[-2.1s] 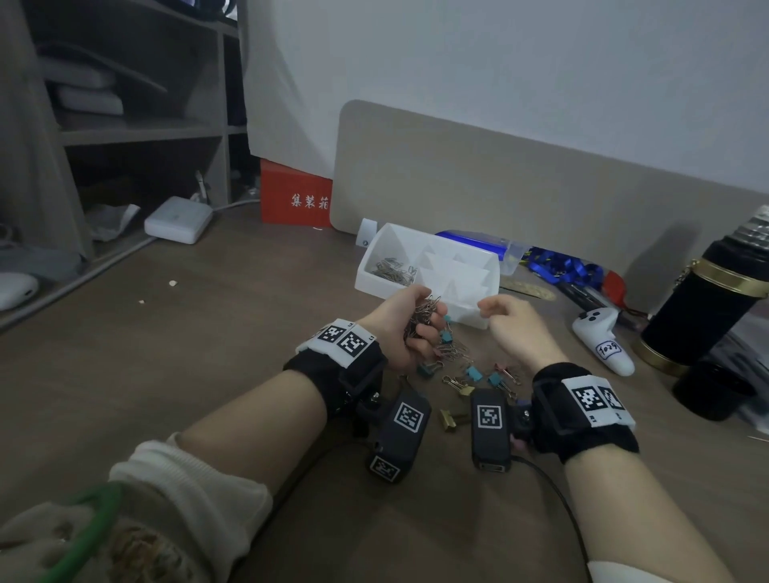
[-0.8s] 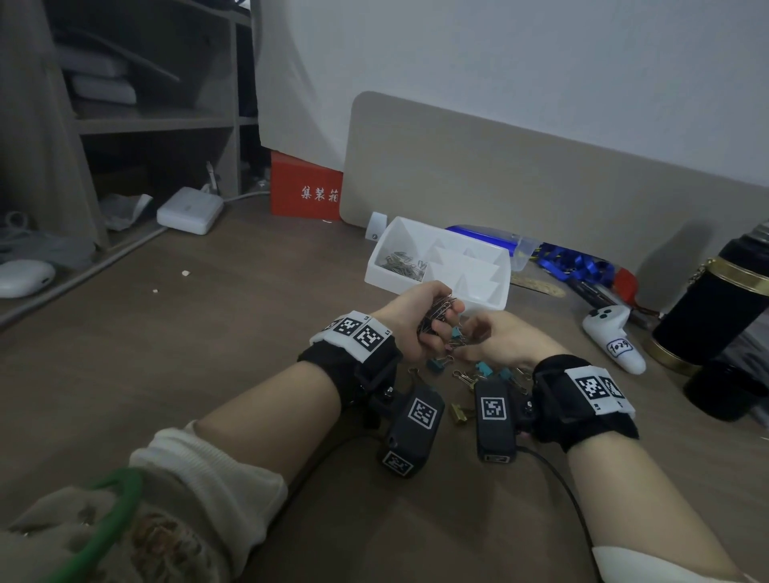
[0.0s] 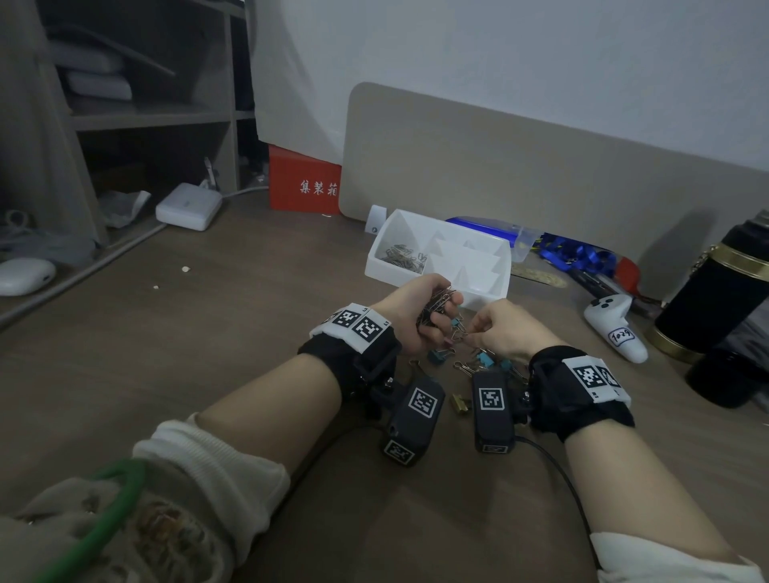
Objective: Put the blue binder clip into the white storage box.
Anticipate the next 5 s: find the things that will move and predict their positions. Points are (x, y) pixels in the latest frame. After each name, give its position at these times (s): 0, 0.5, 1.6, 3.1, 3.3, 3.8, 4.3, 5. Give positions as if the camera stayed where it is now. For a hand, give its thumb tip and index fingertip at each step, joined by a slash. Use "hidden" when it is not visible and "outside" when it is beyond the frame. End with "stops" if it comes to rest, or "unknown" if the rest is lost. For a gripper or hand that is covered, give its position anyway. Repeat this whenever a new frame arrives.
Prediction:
left hand: (451, 291)/(457, 302) (450, 295)/(456, 304) (456, 306)/(459, 310) (453, 298)/(452, 304) (451, 286)/(455, 304) (457, 301)/(447, 305) (457, 304)/(453, 307) (456, 307)/(463, 310)
right hand: (463, 337)/(467, 338) (467, 334)/(474, 345) (441, 297)/(439, 296) (451, 277)/(422, 266) (479, 284)/(456, 281) (460, 360)/(467, 347) (468, 353)/(482, 354) (478, 325)/(483, 339)

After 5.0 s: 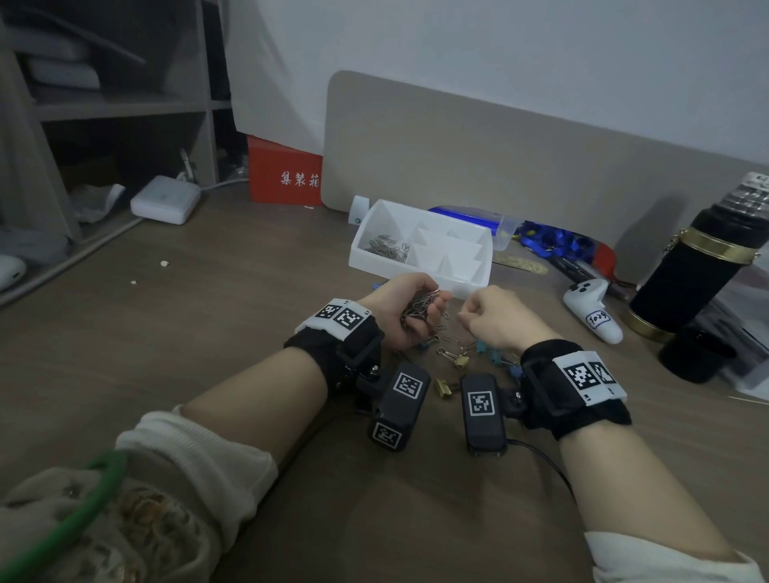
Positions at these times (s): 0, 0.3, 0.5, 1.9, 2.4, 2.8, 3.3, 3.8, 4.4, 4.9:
bunch of silver paper clips: (419, 304) (417, 303) (417, 305) (394, 287) (400, 288) (409, 299) (411, 296) (411, 297) (421, 306) (422, 308)
silver paper clip: (460, 319) (467, 312) (466, 282) hidden hidden hidden hidden hidden hidden hidden
left hand: (439, 294)/(445, 297) (439, 295)/(434, 295) (440, 297)/(436, 298) (405, 273)/(407, 278) (409, 275)/(416, 281) (425, 283)/(435, 292) (424, 285)/(431, 289) (424, 285)/(431, 290) (436, 294)/(449, 304) (436, 292)/(449, 303)
right hand: (461, 312)/(466, 325) (464, 290)/(466, 303) (467, 271)/(465, 282) (432, 327)/(419, 328) (440, 322)/(434, 329) (431, 270)/(429, 274) (456, 334)/(457, 323) (440, 343)/(449, 339) (466, 268)/(467, 277) (463, 280)/(460, 282)

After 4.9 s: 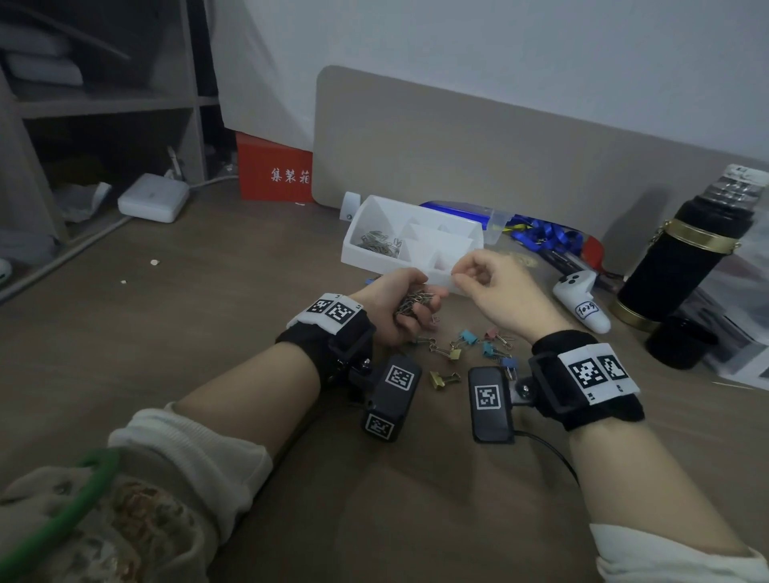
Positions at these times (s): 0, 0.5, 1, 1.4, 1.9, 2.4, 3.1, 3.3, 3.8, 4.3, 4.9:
bunch of silver paper clips: (415, 302) (415, 302) (414, 301) (415, 301) (413, 303) (412, 301) (402, 301) (396, 287) (393, 269) (398, 270) (400, 272)
left hand: (428, 286)/(441, 296) (429, 286)/(439, 296) (428, 287)/(439, 295) (427, 287)/(439, 296) (429, 287)/(439, 296) (424, 286)/(434, 293) (420, 285)/(424, 286) (405, 270)/(417, 275) (402, 255)/(412, 260) (407, 259)/(416, 263) (410, 259)/(420, 264)
right hand: (454, 273)/(451, 275) (492, 336)/(471, 336) (485, 330)/(481, 336) (473, 341)/(463, 338) (467, 348)/(459, 339) (468, 350)/(467, 348) (398, 279)/(406, 275) (429, 249)/(425, 257) (433, 307)/(418, 296) (467, 294)/(462, 290) (443, 322)/(431, 303)

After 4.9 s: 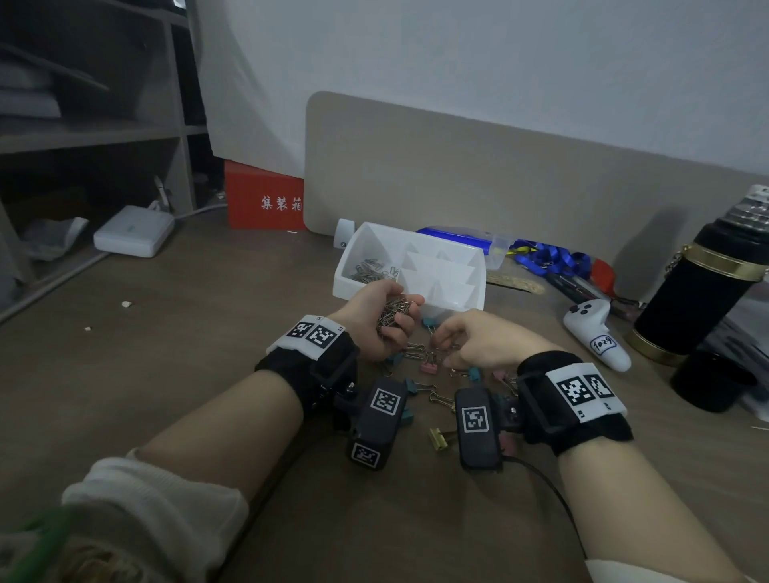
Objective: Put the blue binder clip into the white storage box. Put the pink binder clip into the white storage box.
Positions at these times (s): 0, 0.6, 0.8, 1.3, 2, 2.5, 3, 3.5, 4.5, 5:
bunch of silver paper clips: (395, 309) (395, 309) (394, 310) (406, 323) (376, 297) (380, 301) (396, 313) (391, 311) (373, 234) (374, 248)
silver paper clip: hidden hidden (439, 356) (421, 286) hidden hidden hidden hidden hidden hidden
silver paper clip: hidden hidden hidden hidden hidden (416, 361) (429, 283) hidden hidden hidden
left hand: (406, 294)/(417, 301) (406, 295)/(417, 302) (406, 295)/(416, 303) (415, 303)/(430, 321) (389, 285)/(396, 288) (393, 287)/(399, 292) (414, 298)/(424, 313) (410, 300)/(414, 303) (371, 221)/(380, 224) (385, 220)/(386, 245)
right hand: (444, 363)/(431, 342) (434, 358)/(436, 361) (444, 354)/(447, 360) (425, 289)/(427, 294) (408, 357)/(408, 350) (416, 359)/(419, 366) (437, 287)/(436, 292) (430, 281)/(420, 293) (402, 206)/(375, 228) unknown

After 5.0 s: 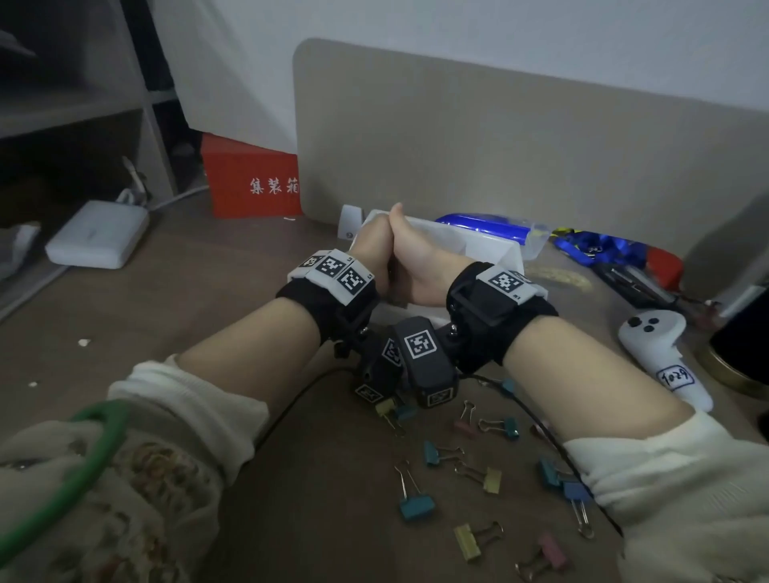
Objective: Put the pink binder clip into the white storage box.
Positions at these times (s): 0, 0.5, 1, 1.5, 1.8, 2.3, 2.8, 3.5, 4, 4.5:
bunch of silver paper clips: (382, 261) (382, 279) (382, 296) stops
teal binder clip: (550, 472) (550, 472) (550, 472) (550, 472) (550, 472) (550, 472) (550, 472) (550, 472) (549, 483) (571, 479)
left hand: (397, 216)/(399, 241) (397, 220)/(420, 247) (392, 183)/(407, 206) (443, 281)/(463, 293) (491, 357)/(508, 363) (525, 384)/(542, 386) (511, 382)/(525, 378) (516, 394)/(537, 431) (512, 387)/(534, 423) (508, 386)/(534, 420)

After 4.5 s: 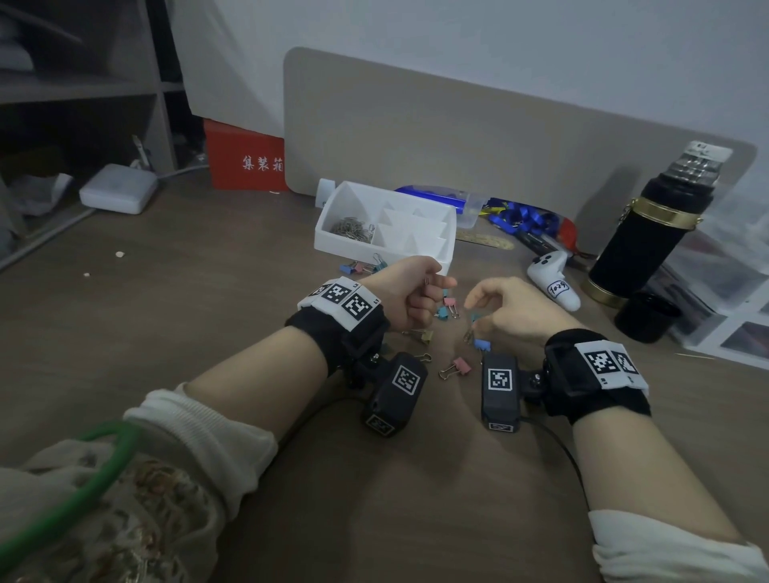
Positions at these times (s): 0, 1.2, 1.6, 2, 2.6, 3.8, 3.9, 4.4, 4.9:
blue binder clip: (482, 345) (482, 345) (482, 345) (482, 345) (472, 333) stops
left hand: (438, 273)/(452, 287) (436, 274)/(451, 287) (437, 270)/(450, 298) (444, 282)/(442, 289) (424, 267)/(422, 275) (357, 225)/(351, 227) (349, 224)/(343, 224) (325, 219)/(317, 219) (331, 204)/(324, 204)
right hand: (475, 327)/(466, 312) (474, 337)/(471, 339) (446, 277)/(455, 275) (453, 278)/(452, 274) (469, 340)/(475, 332) (430, 294)/(433, 292) (422, 287)/(423, 285) (359, 281)/(350, 261) (366, 261)/(355, 264)

